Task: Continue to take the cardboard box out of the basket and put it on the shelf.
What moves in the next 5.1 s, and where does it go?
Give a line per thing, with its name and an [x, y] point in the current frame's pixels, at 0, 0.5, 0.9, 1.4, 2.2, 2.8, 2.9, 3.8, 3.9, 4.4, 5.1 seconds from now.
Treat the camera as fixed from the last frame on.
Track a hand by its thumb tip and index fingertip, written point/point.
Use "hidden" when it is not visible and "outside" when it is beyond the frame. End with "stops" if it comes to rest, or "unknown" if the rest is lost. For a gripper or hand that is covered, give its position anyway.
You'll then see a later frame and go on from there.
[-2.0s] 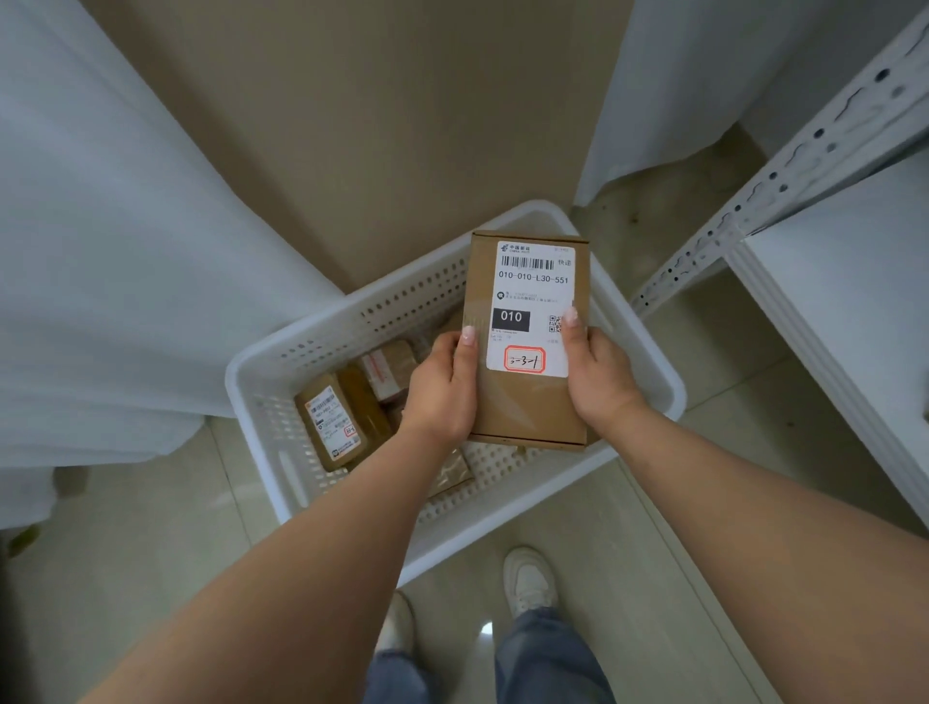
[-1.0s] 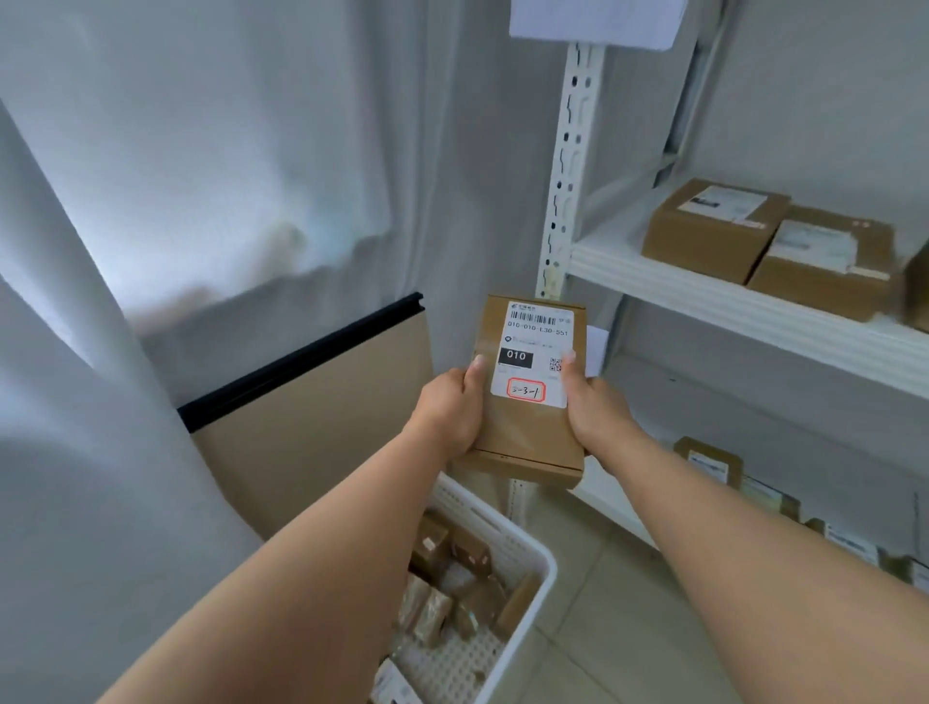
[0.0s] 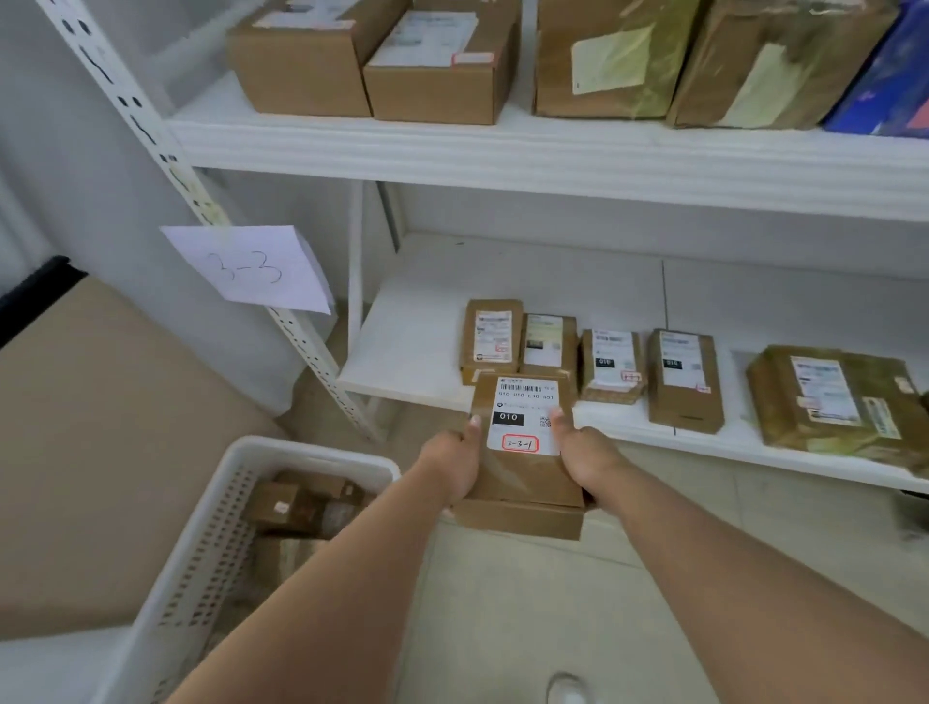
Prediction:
flat cardboard box labeled 3-3-1: [523, 453] [466, 393] [413, 335] [429, 338] [422, 341] stops
left hand: [470, 413]/[464, 443] [427, 393]/[426, 400] [375, 339]/[383, 344] [396, 342]/[401, 352] [261, 473]/[264, 472] [180, 682]/[182, 679] outside outside outside outside outside
right hand: [555, 401]/[546, 447] [481, 359]/[480, 394] [421, 312]/[436, 329] [437, 324]/[458, 326] [323, 423]/[330, 420] [271, 541]/[281, 534] [270, 560]/[281, 554] outside/[237, 691] outside/[239, 692] outside/[256, 686] outside

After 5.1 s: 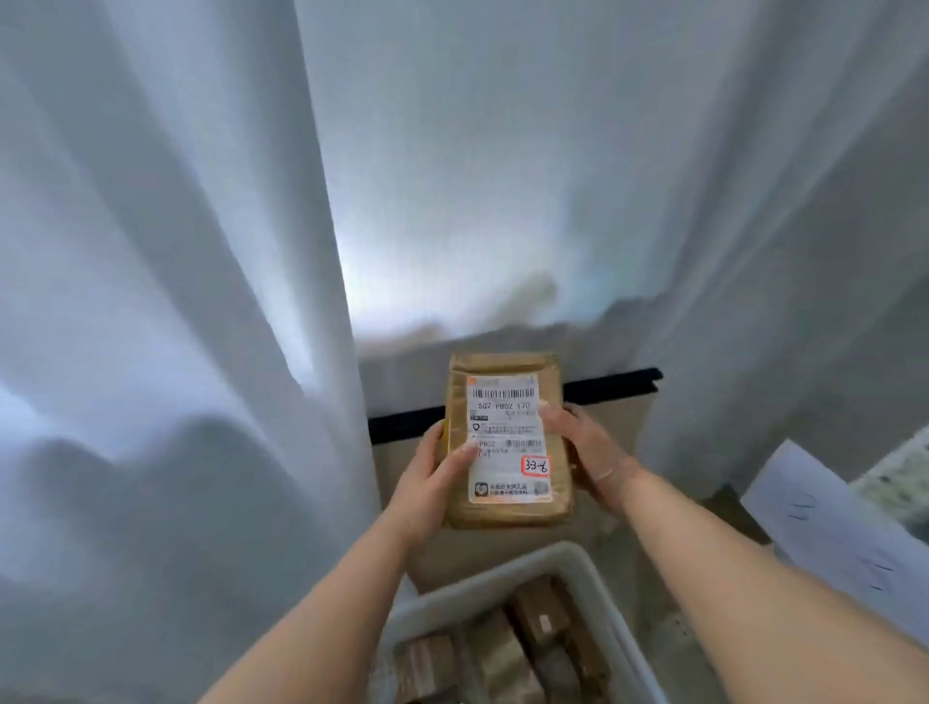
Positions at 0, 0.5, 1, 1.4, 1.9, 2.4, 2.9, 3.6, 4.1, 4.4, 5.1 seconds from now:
yellow-taped cardboard box labeled 3-3-6: [507, 438] [719, 457] outside hidden hidden hidden hidden hidden hidden hidden hidden
left hand: [485, 448]/[467, 424] [695, 389]/[683, 378] outside unknown
right hand: [525, 409]/[525, 415] [866, 412]/[749, 422] outside unknown

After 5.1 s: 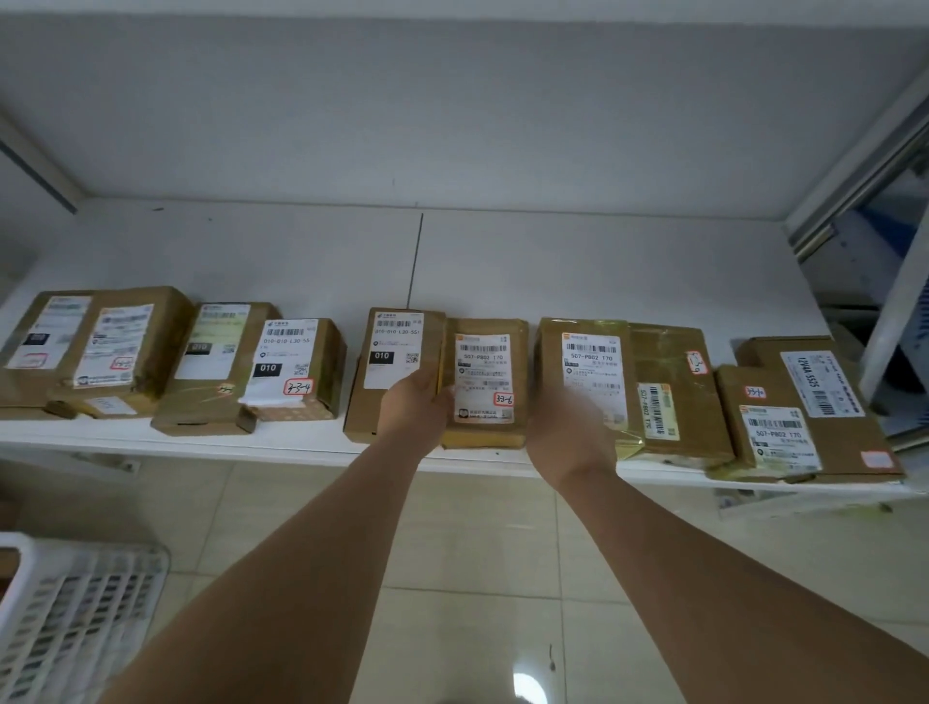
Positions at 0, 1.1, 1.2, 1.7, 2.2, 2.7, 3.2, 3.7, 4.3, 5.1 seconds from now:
left hand: [448, 380]/[443, 370] outside outside outside outside outside outside outside outside outside
right hand: [536, 414]/[542, 403] outside outside outside outside outside outside outside outside outside

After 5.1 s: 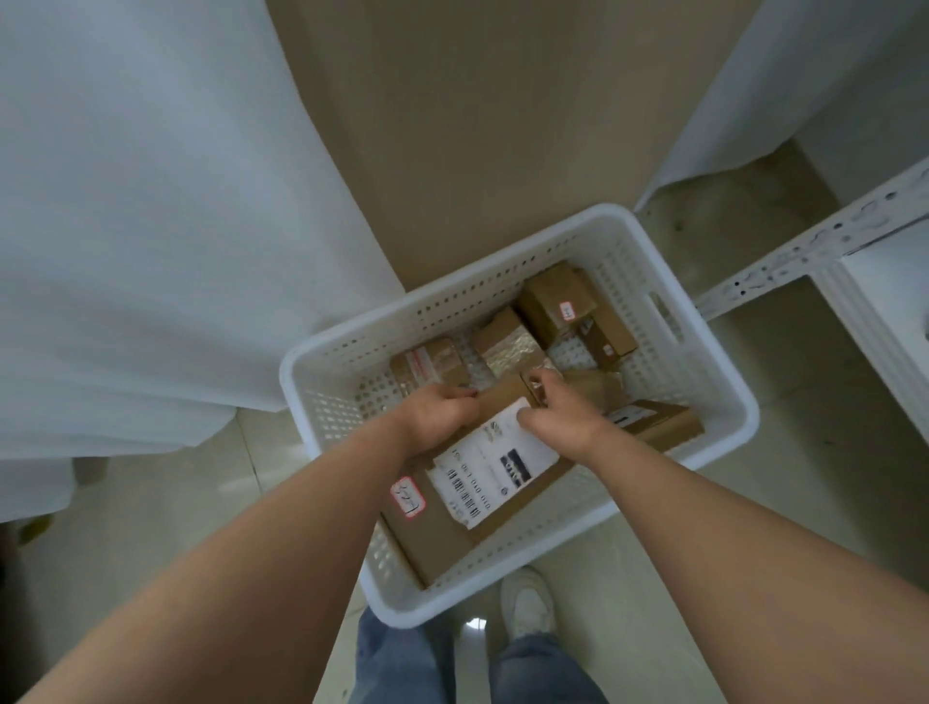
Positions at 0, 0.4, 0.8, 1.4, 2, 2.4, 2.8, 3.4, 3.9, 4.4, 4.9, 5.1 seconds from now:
flat cardboard box labeled 3-2-7: [472, 476] [509, 375] [561, 344] [682, 344] hidden hidden hidden hidden hidden hidden hidden hidden
left hand: [475, 411]/[489, 404] [464, 340]/[484, 347] [525, 324]/[531, 327] [668, 302]/[652, 312] unknown
right hand: [515, 412]/[519, 374] [562, 345]/[546, 365] [624, 320]/[596, 355] [825, 350]/[745, 389] unknown

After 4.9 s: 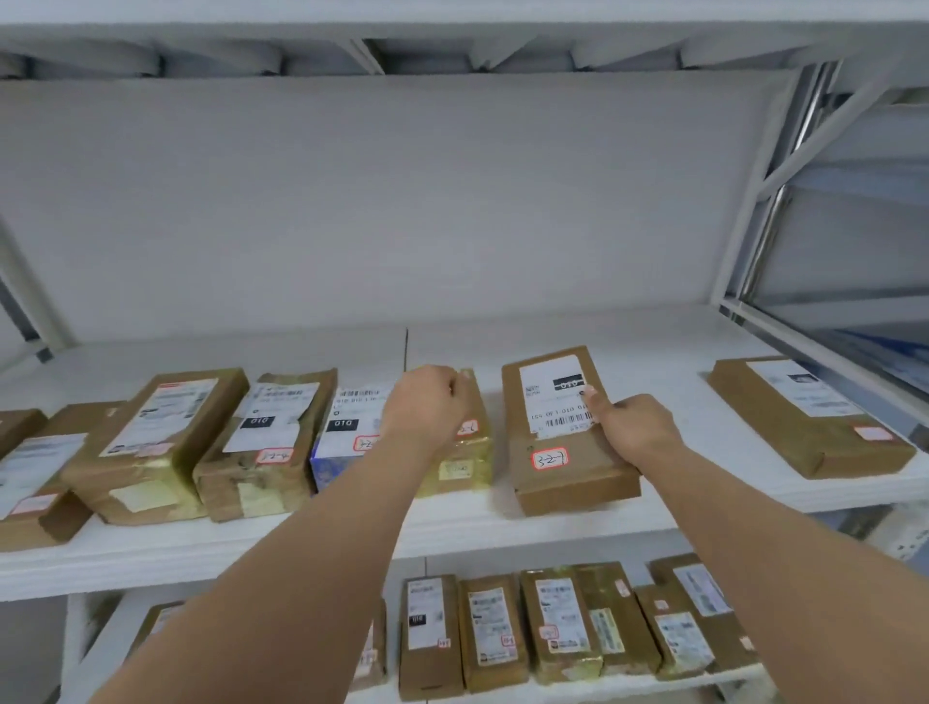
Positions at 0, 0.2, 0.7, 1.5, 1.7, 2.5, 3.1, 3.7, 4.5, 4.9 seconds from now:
flat cardboard box labeled 3-2-7: [568, 430] [545, 412] [528, 426] hidden hidden hidden hidden hidden hidden hidden
left hand: [454, 375]/[454, 409] [425, 369]/[426, 375] [435, 379]/[423, 375] outside unknown
right hand: [587, 384]/[600, 433] [559, 374]/[571, 419] [538, 392]/[564, 405] outside outside outside outside outside outside outside

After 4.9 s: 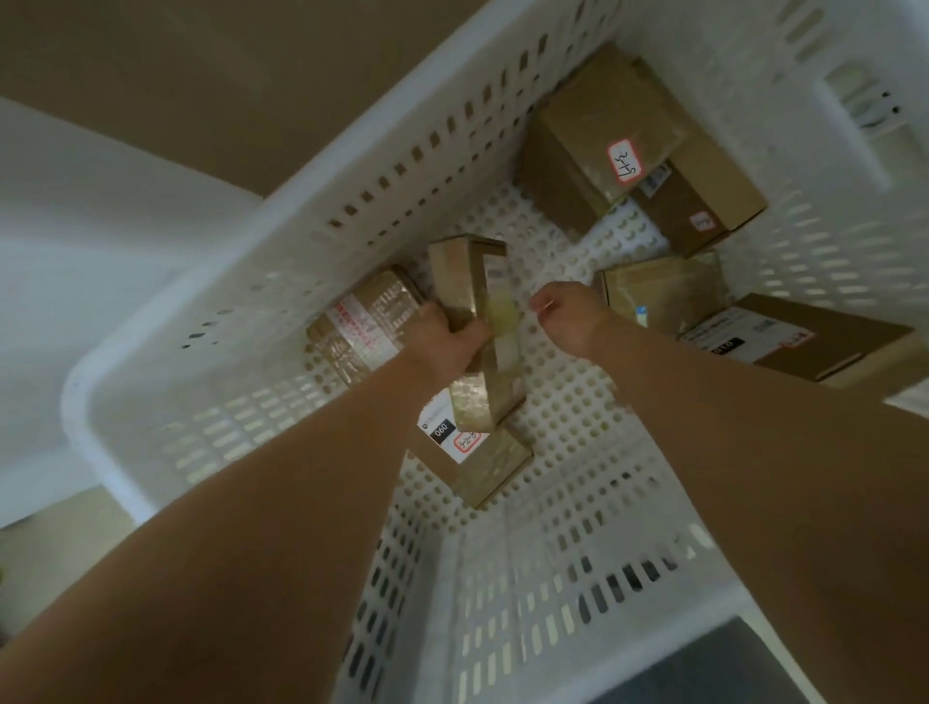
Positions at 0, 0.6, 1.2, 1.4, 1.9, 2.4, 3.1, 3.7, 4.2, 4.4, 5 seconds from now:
clear-taped cardboard box labeled 3-1-8: [479, 331] [568, 324] [713, 220] [832, 168] hidden hidden hidden hidden hidden hidden hidden
left hand: [484, 320]/[463, 315] [493, 285]/[515, 311] [662, 86]/[627, 147] outside/[775, 15] unknown
right hand: [539, 309]/[524, 310] [628, 210]/[602, 260] outside/[834, 101] outside unknown

